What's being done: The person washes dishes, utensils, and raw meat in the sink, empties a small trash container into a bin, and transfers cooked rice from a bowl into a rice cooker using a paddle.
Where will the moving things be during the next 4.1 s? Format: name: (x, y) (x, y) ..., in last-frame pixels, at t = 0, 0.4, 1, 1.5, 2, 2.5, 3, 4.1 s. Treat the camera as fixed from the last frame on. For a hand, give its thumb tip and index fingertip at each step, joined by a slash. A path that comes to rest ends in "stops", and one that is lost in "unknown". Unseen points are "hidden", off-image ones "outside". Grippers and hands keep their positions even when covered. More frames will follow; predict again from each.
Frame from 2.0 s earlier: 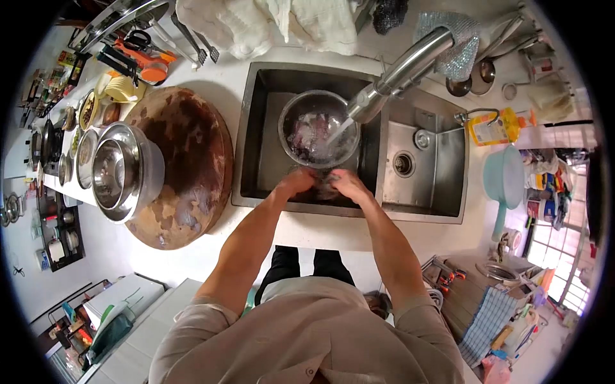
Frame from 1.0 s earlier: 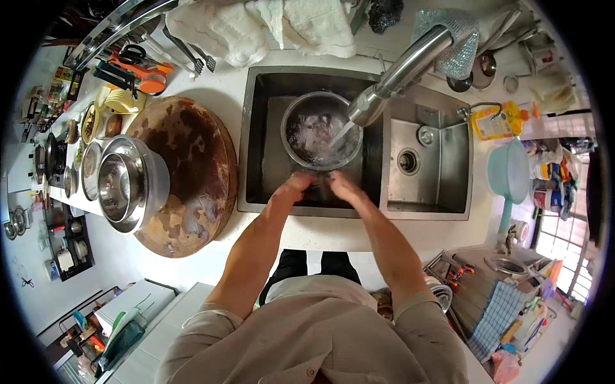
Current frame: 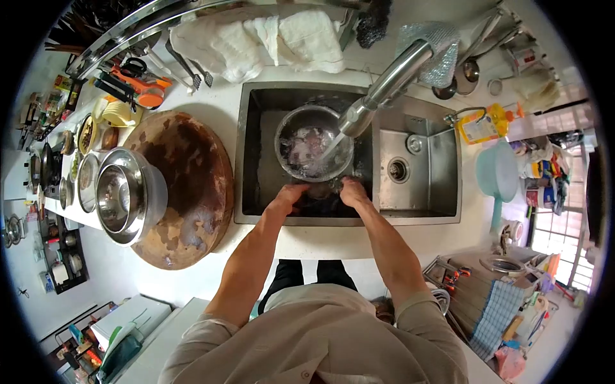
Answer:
blue and white cloth: (320, 196) (318, 198) (316, 196) (309, 193) (289, 165) (297, 156) (296, 169) (301, 169)
left hand: (308, 184)/(305, 185) (308, 191)/(307, 194) (303, 188)/(302, 191) (302, 175)/(311, 175) (280, 148)/(306, 151) (293, 144)/(305, 141) (288, 152)/(294, 147) (319, 200)/(319, 192)
right hand: (339, 194)/(341, 184) (329, 191)/(330, 187) (334, 187)/(337, 175) (317, 181)/(320, 168) (285, 175)/(284, 158) (284, 150)/(291, 150) (286, 147)/(293, 138) (282, 176)/(291, 175)

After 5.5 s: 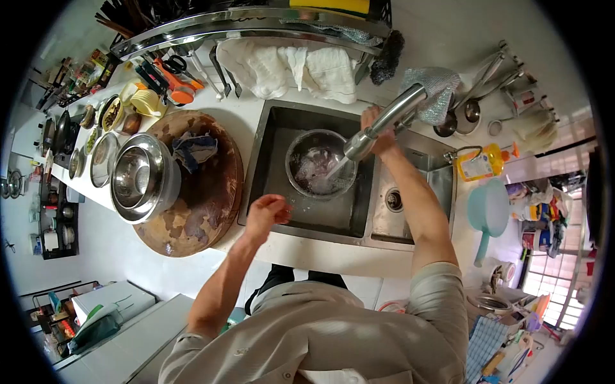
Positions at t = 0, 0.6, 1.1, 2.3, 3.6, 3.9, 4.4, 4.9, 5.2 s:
piece of raw meat: (315, 169) (315, 169) (312, 168) (314, 177) (304, 181) (302, 176) (301, 181) (300, 181) (293, 173)
steel faucet handle: (373, 112) (384, 121) stops
left hand: (281, 200)/(284, 200) (314, 183)/(310, 179) (307, 166)/(309, 173) (311, 179)/(311, 175) (309, 188)/(308, 184) (307, 186)/(304, 181) (304, 188)/(303, 184) (302, 187)/(304, 182) (296, 175)/(297, 172)
right hand: (364, 127)/(366, 112) (324, 163)/(332, 145) (312, 168)/(316, 168) (320, 173)/(316, 174) (305, 174)/(311, 173) (306, 177)/(306, 174) (305, 175)/(309, 173) (306, 177)/(307, 175) (302, 181)/(303, 170)

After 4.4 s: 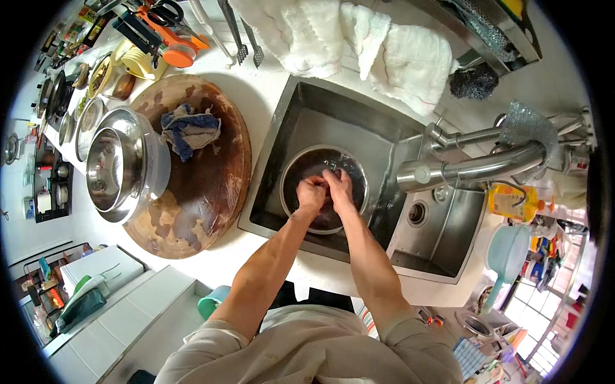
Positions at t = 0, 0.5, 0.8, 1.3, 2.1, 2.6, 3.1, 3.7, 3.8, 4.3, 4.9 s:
piece of raw meat: (327, 190) (325, 191) (318, 181) (326, 187) (320, 179) (321, 184) (318, 188) (325, 187) (325, 181) (322, 187) (330, 186)
left hand: (323, 188)/(322, 183) (321, 186)/(324, 181) (315, 171)/(317, 167) (326, 181)/(318, 172) (317, 178)/(327, 182) (316, 176)/(324, 174) (315, 172)/(324, 173) (322, 174)/(323, 169) (318, 172)/(319, 168) (314, 169)/(322, 180) (319, 178)/(322, 186)
right hand: (326, 172)/(331, 169) (327, 174)/(328, 172) (323, 181)/(326, 166) (332, 172)/(332, 172) (320, 176)/(323, 166) (315, 183)/(321, 176) (318, 195)/(321, 174) (335, 172)/(339, 174) (334, 180)/(336, 168) (327, 178)/(326, 169) (337, 195)/(342, 187)

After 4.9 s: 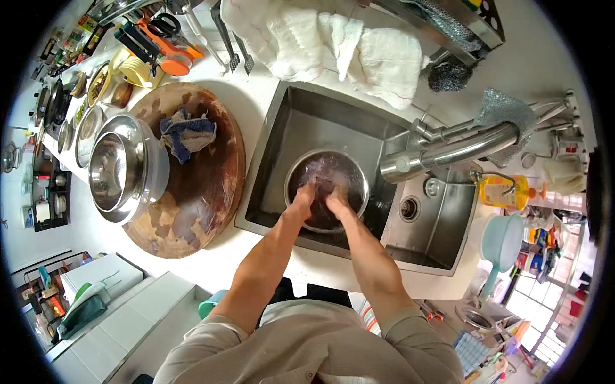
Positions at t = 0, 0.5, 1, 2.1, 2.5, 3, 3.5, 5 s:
left hand: (311, 177)/(314, 186) (320, 182)/(326, 184) (316, 182)/(316, 181) (315, 174)/(322, 176) (320, 182)/(323, 176) (319, 170)/(331, 175) (328, 186)/(321, 177) (314, 171)/(316, 175)
right hand: (329, 193)/(334, 186) (324, 176)/(332, 181) (328, 179)/(332, 179) (324, 184)/(324, 188) (329, 174)/(332, 177) (328, 180)/(332, 175) (322, 173)/(326, 170) (322, 162)/(323, 163)

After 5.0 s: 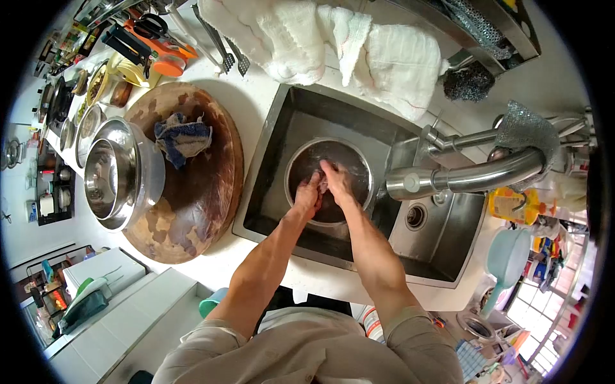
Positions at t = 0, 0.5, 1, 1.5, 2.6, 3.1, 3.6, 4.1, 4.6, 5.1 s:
stainless steel bowl: (329, 180) (329, 180) (329, 180) (329, 180) (329, 180) (329, 180) (329, 180) (329, 180) (329, 180) (323, 204)
piece of raw meat: (322, 182) (324, 179) (320, 180) (332, 186) (325, 194) (320, 184) (322, 198) (323, 198) (314, 191) (309, 184)
left hand: (317, 175)/(319, 179) (316, 175)/(319, 174) (311, 170)/(323, 171) (326, 172)/(333, 174) (318, 181)/(326, 185) (314, 171)/(327, 175) (315, 182)/(317, 183) (314, 181)/(318, 182) (313, 174)/(327, 175) (291, 157)/(302, 161)
right hand: (326, 166)/(327, 167) (321, 193)/(322, 181) (319, 191)/(327, 173) (335, 178)/(332, 172) (330, 170)/(337, 173) (312, 188)/(323, 182) (331, 190)/(340, 178) (330, 175)/(339, 179) (322, 181)/(333, 177) (361, 192)/(372, 183)

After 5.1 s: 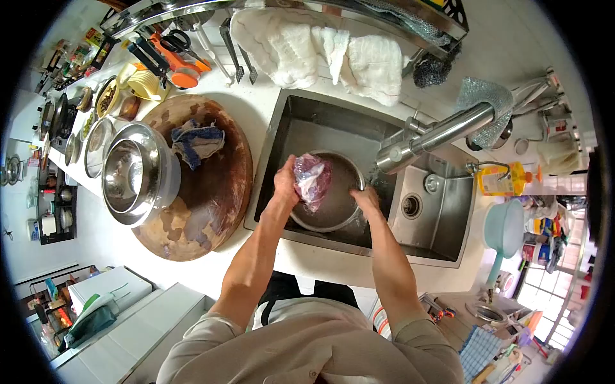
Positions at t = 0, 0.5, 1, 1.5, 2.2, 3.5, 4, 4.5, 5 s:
stainless steel bowl: (326, 192) (328, 176) (357, 172) (353, 185) (364, 200) (448, 275) stops
piece of raw meat: (311, 180) (297, 187) (297, 199) (298, 197) (295, 200) stops
left hand: (293, 157)/(303, 160) (274, 165)/(285, 167) (279, 176)/(286, 180) (282, 183)/(289, 188) (281, 182)/(288, 188) (289, 181)/(293, 184) (284, 181)/(286, 184) stops
right hand: (358, 186)/(367, 178) (354, 193)/(357, 195) (389, 196)/(402, 181) (395, 204)/(404, 183) (408, 220)/(412, 196) (432, 306)/(412, 303) (331, 183)/(334, 175) (328, 175)/(329, 172) (326, 178)/(329, 174)

